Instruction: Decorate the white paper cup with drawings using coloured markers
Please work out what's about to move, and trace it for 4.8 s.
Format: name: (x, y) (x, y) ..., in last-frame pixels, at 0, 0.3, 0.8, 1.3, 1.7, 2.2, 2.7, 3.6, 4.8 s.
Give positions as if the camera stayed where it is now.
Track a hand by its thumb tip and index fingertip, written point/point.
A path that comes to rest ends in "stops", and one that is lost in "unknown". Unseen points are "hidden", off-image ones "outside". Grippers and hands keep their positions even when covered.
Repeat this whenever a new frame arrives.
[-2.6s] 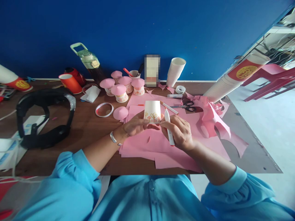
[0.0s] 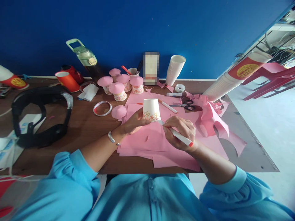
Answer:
white marker with red end: (177, 134) (177, 135) (179, 124) (169, 112) (170, 110) (171, 108) (172, 108) (168, 109) (171, 108)
left hand: (154, 121)/(157, 113) (153, 121)/(156, 112) (148, 118)/(154, 113) (147, 124)/(155, 115) (151, 122)/(154, 108) (148, 119)/(155, 109) (151, 119)/(150, 101) (154, 121)/(147, 101) (152, 122)/(155, 106)
right hand: (166, 125)/(164, 128) (167, 126)/(165, 130) (167, 124)/(167, 115) (153, 126)/(162, 104) (155, 122)/(163, 103) (156, 120)/(163, 101) (160, 115)/(165, 102) (162, 115)/(162, 107) (164, 112)/(164, 105)

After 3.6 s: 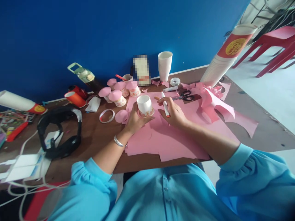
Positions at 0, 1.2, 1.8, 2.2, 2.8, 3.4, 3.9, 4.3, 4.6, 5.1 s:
white paper cup with drawings: (145, 106) (150, 113) (143, 111) (144, 111) (148, 110) (146, 109) (145, 109) (146, 110) (147, 112) (150, 112)
white marker with red end: (165, 104) (167, 103) (170, 104) (163, 106) (162, 109) (162, 109) (172, 113) (170, 116) (172, 116) (172, 117)
left hand: (154, 118)/(144, 101) (151, 119)/(152, 104) (140, 105)/(145, 101) (140, 105)/(147, 103) (147, 113)/(151, 104) (145, 111)/(149, 103) (148, 111)/(149, 107) (149, 113)/(151, 108) (151, 114)/(152, 108) (153, 115)/(154, 106)
right hand: (160, 111)/(159, 104) (161, 108)/(160, 101) (162, 104)/(161, 102) (154, 116)/(156, 105) (155, 117)/(153, 107) (154, 117)/(154, 107) (163, 111)/(156, 106) (162, 114)/(158, 113) (162, 113)/(162, 109) (162, 113)/(161, 113)

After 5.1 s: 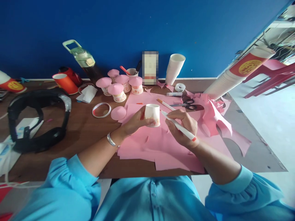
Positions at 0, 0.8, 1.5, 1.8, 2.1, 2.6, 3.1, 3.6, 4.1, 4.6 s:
white marker with red end: (179, 126) (173, 133) (172, 133) (173, 132) (174, 130) (176, 127) (175, 127) (175, 128) (176, 130) (170, 137)
left hand: (156, 119)/(157, 110) (162, 127)/(156, 113) (162, 127)/(156, 114) (160, 125)/(156, 113) (160, 123)/(157, 111) (157, 122)/(157, 114) (156, 122)/(157, 114) (155, 122)/(156, 116) (156, 121)/(155, 116) (160, 125)/(154, 114)
right hand: (168, 120)/(168, 120) (162, 124)/(160, 125) (162, 124)/(160, 125) (163, 123)/(160, 124) (164, 122)/(161, 123) (166, 119)/(163, 120) (166, 119)/(164, 120) (165, 120)/(163, 121) (166, 121)/(164, 123) (161, 129)/(156, 126)

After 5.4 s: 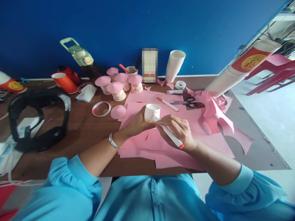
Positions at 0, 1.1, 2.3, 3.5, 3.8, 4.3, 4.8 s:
white marker with red end: (170, 134) (170, 134) (175, 132) stops
left hand: (162, 124)/(155, 115) (160, 126)/(155, 113) (155, 121)/(155, 113) (152, 121)/(158, 113) stops
right hand: (160, 124)/(156, 124) (160, 126)/(157, 128) (163, 122)/(160, 123) stops

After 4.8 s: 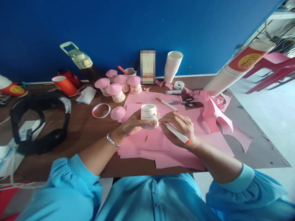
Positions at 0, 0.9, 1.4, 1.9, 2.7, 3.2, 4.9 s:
white marker with red end: (174, 130) (175, 132) (174, 131) (169, 131) (168, 130) (169, 128) (165, 132)
right hand: (162, 122)/(160, 123) (163, 122)/(160, 125) (163, 122)/(159, 124) (159, 127)/(156, 123) (160, 125)/(155, 124) (162, 125)/(160, 119) (159, 129)/(152, 125)

